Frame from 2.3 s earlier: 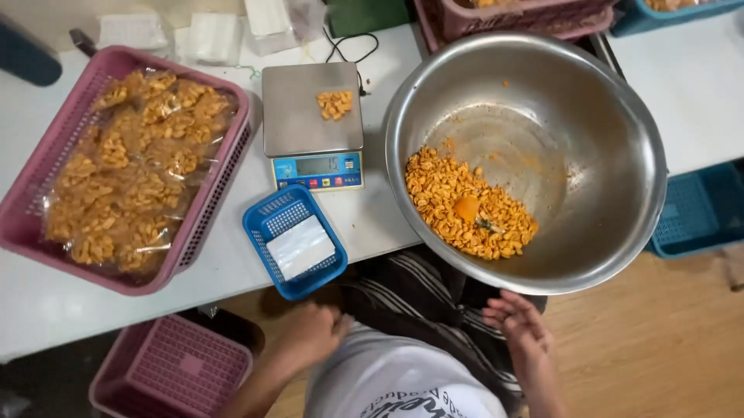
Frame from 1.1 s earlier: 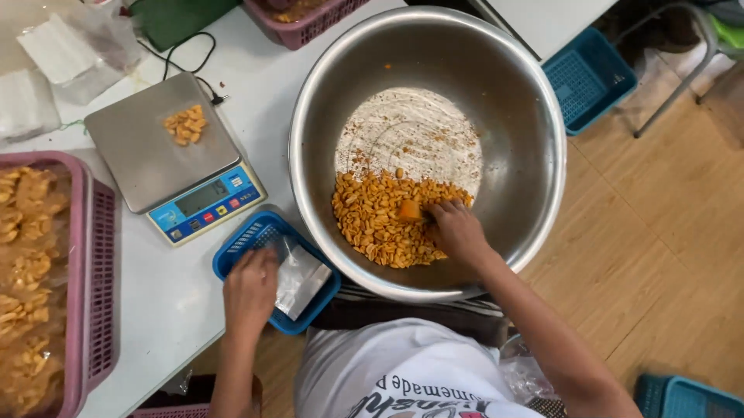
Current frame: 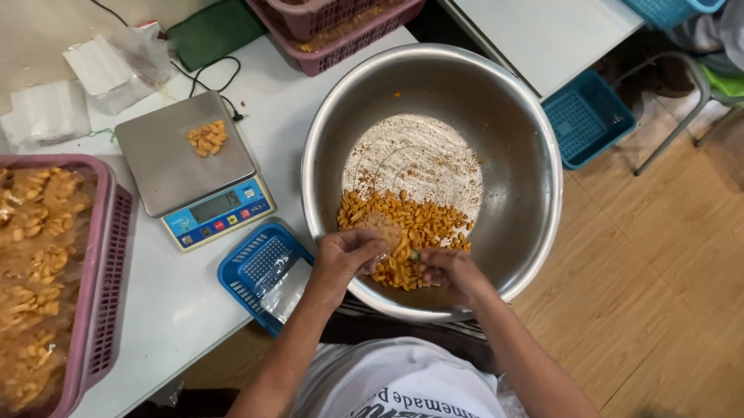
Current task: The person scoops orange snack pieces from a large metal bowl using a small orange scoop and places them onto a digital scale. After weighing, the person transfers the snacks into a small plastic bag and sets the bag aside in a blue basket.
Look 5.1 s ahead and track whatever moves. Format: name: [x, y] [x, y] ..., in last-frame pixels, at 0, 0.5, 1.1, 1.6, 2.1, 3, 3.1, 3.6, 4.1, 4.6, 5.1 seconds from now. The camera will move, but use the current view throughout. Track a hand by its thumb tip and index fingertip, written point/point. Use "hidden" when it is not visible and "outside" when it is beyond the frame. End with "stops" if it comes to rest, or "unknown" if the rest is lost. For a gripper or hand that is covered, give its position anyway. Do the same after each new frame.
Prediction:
small orange scoop: [401, 255] [415, 213] [443, 191] [405, 238] [394, 242] [434, 209] [434, 210] [459, 199] [413, 233] [411, 240] [461, 202]
small clear snack bag: [207, 138] [207, 138] [207, 138] [207, 138] [210, 185] [416, 228] [418, 227] [388, 210] [200, 138] stops
small clear snack bag: [378, 236] [396, 240] [407, 231] [180, 143] [148, 149] [148, 149] [148, 149] [148, 149] [148, 146] outside hidden
left hand: [383, 244]/[383, 243] [404, 245]/[400, 222] [418, 238]/[417, 218] [180, 146]/[184, 142] [178, 159]/[172, 159] [410, 257]/[417, 212] [411, 258]/[416, 213] [382, 208]/[388, 212] [172, 160]/[150, 145] outside [293, 282]/[280, 263]
right hand: [425, 256]/[418, 256] [434, 237]/[429, 226] [476, 221]/[475, 208] [440, 252]/[438, 239] [427, 260]/[424, 251] [472, 227]/[464, 215] [477, 226]/[469, 214] [507, 214]/[501, 206] [464, 242]/[461, 233] [463, 245]/[461, 236] [480, 217]/[479, 209]

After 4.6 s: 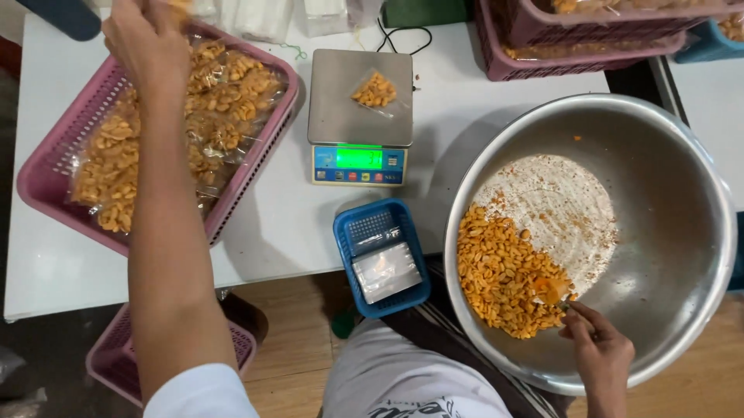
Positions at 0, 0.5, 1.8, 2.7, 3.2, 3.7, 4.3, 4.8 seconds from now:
small orange scoop: [552, 289] [593, 277] [580, 271] [524, 285] [540, 284] [595, 301] [487, 297] [552, 270]
small clear snack bag: [375, 92] [375, 92] [375, 92] [375, 92] [205, 44] hidden hidden hidden
small clear snack bag: hidden hidden [533, 277] [344, 80] [329, 83] stops
small clear snack bag: hidden hidden hidden hidden hidden hidden [421, 273] [514, 284]
left hand: outside/[155, 6] [384, 258]/[380, 235] [533, 293]/[544, 266] [358, 102]/[355, 77] [191, 30]/[198, 39] [388, 258]/[383, 237] [427, 260]/[433, 255] [517, 291]/[515, 277]
right hand: [570, 315]/[570, 304] [590, 295]/[591, 287] [587, 312]/[589, 297] [534, 309]/[535, 294] [552, 309]/[551, 295] [581, 315]/[586, 317] [509, 309]/[501, 306] [565, 312]/[568, 290]

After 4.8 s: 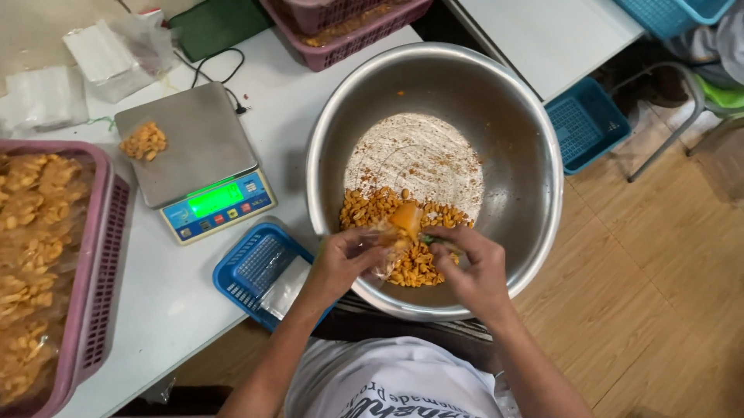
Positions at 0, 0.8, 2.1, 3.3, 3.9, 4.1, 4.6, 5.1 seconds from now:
small orange scoop: [406, 221] [447, 229] [459, 192] [403, 217] [439, 218] [430, 230] [386, 247] [410, 227]
small clear snack bag: [386, 247] [260, 126] [209, 134] [209, 134] [209, 134] [209, 134] [214, 152] [369, 251]
small clear snack bag: hidden hidden hidden [388, 245] [281, 161] [170, 133] [151, 142] [151, 142]
left hand: [391, 252]/[388, 240] [258, 131]/[256, 128] [284, 274]/[266, 256] [395, 250]/[392, 238] [282, 160]/[285, 155] [175, 127]/[178, 126] [179, 144]/[187, 140] [373, 270]/[370, 223]
right hand: [432, 251]/[425, 231] [477, 245]/[469, 235] [462, 211]/[463, 206] [431, 244]/[424, 228] [455, 243]/[453, 231] [447, 252]/[440, 240] [409, 261]/[401, 252] [426, 249]/[423, 236]

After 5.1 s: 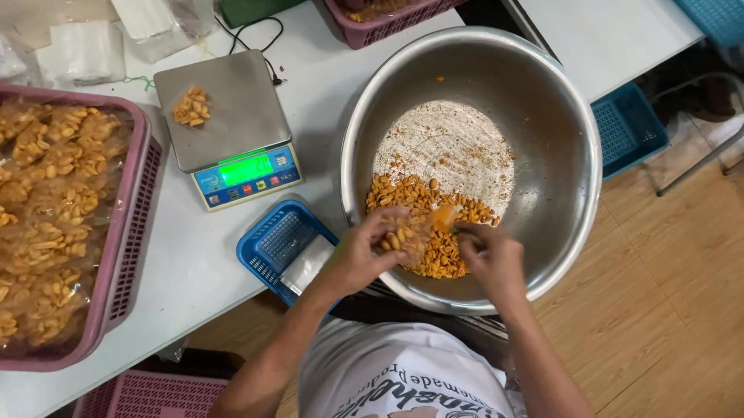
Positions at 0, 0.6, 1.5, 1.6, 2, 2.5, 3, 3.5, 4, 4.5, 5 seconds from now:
small orange scoop: [443, 218] [423, 222] [468, 220] [465, 221] [518, 219] [409, 255] [440, 211] [475, 186] [441, 211] [494, 188] [459, 216]
small clear snack bag: [402, 237] [385, 234] outside outside hidden hidden hidden hidden hidden hidden hidden
small clear snack bag: hidden hidden hidden hidden hidden [320, 231] [398, 235] [438, 221] [405, 228] [427, 218] [245, 91]
left hand: [406, 256]/[407, 209] [386, 257]/[384, 214] outside outside [315, 256]/[301, 242] [311, 247]/[314, 231] [406, 237]/[404, 226] [442, 238]/[445, 203] [409, 249]/[416, 210] [418, 207]/[424, 206] [226, 129]/[226, 97]
right hand: [458, 242]/[455, 228] [450, 236]/[440, 227] [486, 242]/[483, 226] [483, 245]/[479, 230] [510, 237]/[519, 241] [429, 256]/[424, 252] [473, 231]/[462, 217] [477, 220]/[477, 210] [473, 234]/[460, 223] [510, 220]/[509, 205] [472, 239]/[470, 224]

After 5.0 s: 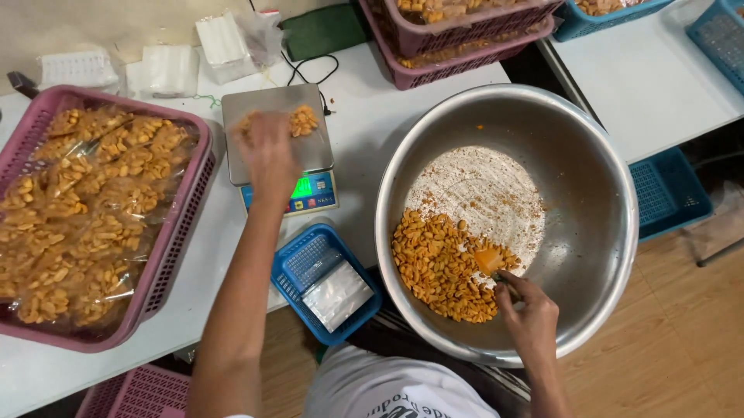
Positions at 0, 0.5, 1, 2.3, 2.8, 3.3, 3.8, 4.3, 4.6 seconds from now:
small orange scoop: [488, 261] [472, 264] [471, 273] [499, 237] [439, 266] [451, 265] [491, 239] [528, 230] [482, 264]
small clear snack bag: [243, 124] [336, 211] [454, 289] hidden hidden hidden hidden hidden hidden
small clear snack bag: [302, 121] [302, 121] [302, 121] [302, 121] [302, 121] [302, 121] [302, 121] [302, 121] [309, 134]
small clear snack bag: hidden hidden hidden hidden [330, 257] [429, 282] [463, 274] [486, 262] [338, 122]
left hand: [278, 151]/[284, 123] [321, 192]/[330, 187] [454, 272]/[455, 273] [339, 270]/[323, 252] [322, 257]/[330, 256] [419, 273]/[421, 270] [463, 266]/[466, 254] [479, 264]/[485, 255] [331, 123]/[333, 118]
right hand: [500, 286]/[499, 271] [483, 290]/[481, 279] [483, 301]/[483, 289] [505, 253]/[506, 246] [450, 286]/[443, 276] [482, 277]/[471, 271] [517, 275]/[507, 252] [542, 267]/[541, 250] [488, 288]/[489, 277]

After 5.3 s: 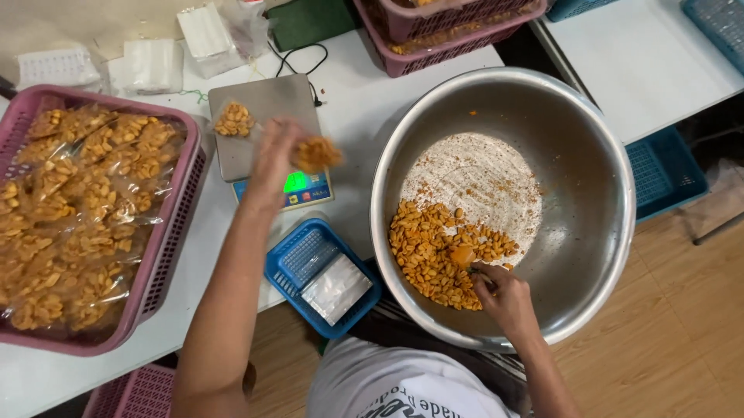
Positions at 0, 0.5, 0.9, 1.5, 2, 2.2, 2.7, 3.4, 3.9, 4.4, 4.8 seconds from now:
small orange scoop: [463, 257] [461, 261] [484, 268] [514, 277] [434, 285] [437, 261] [477, 238] [465, 257] [440, 252] [491, 232] [494, 235]
small clear snack bag: [316, 153] [441, 284] [16, 288] hidden hidden hidden hidden hidden hidden hidden hidden
small clear snack bag: [234, 120] [234, 120] [234, 120] [234, 120] [234, 120] [234, 120] [234, 120] [234, 120] [251, 128] [449, 250] [454, 249]
small clear snack bag: hidden hidden hidden hidden [348, 273] [400, 257] [465, 260] [320, 120] [311, 118] stops
left hand: [296, 125]/[296, 128] [436, 250]/[445, 262] [41, 314]/[13, 290] [336, 282]/[322, 270] [347, 261]/[350, 252] [394, 265]/[392, 264] [460, 271]/[461, 248] [316, 126]/[316, 119] [219, 121]/[216, 117] [441, 276]/[453, 233] [445, 275]/[461, 235]
right hand: [474, 280]/[470, 269] [475, 285]/[470, 272] [494, 290]/[494, 278] [513, 285]/[516, 288] [458, 288]/[452, 286] [472, 271]/[463, 270] [503, 272]/[495, 255] [480, 281]/[474, 267] [462, 271]/[454, 263] [520, 261]/[510, 245] [531, 260]/[519, 244]

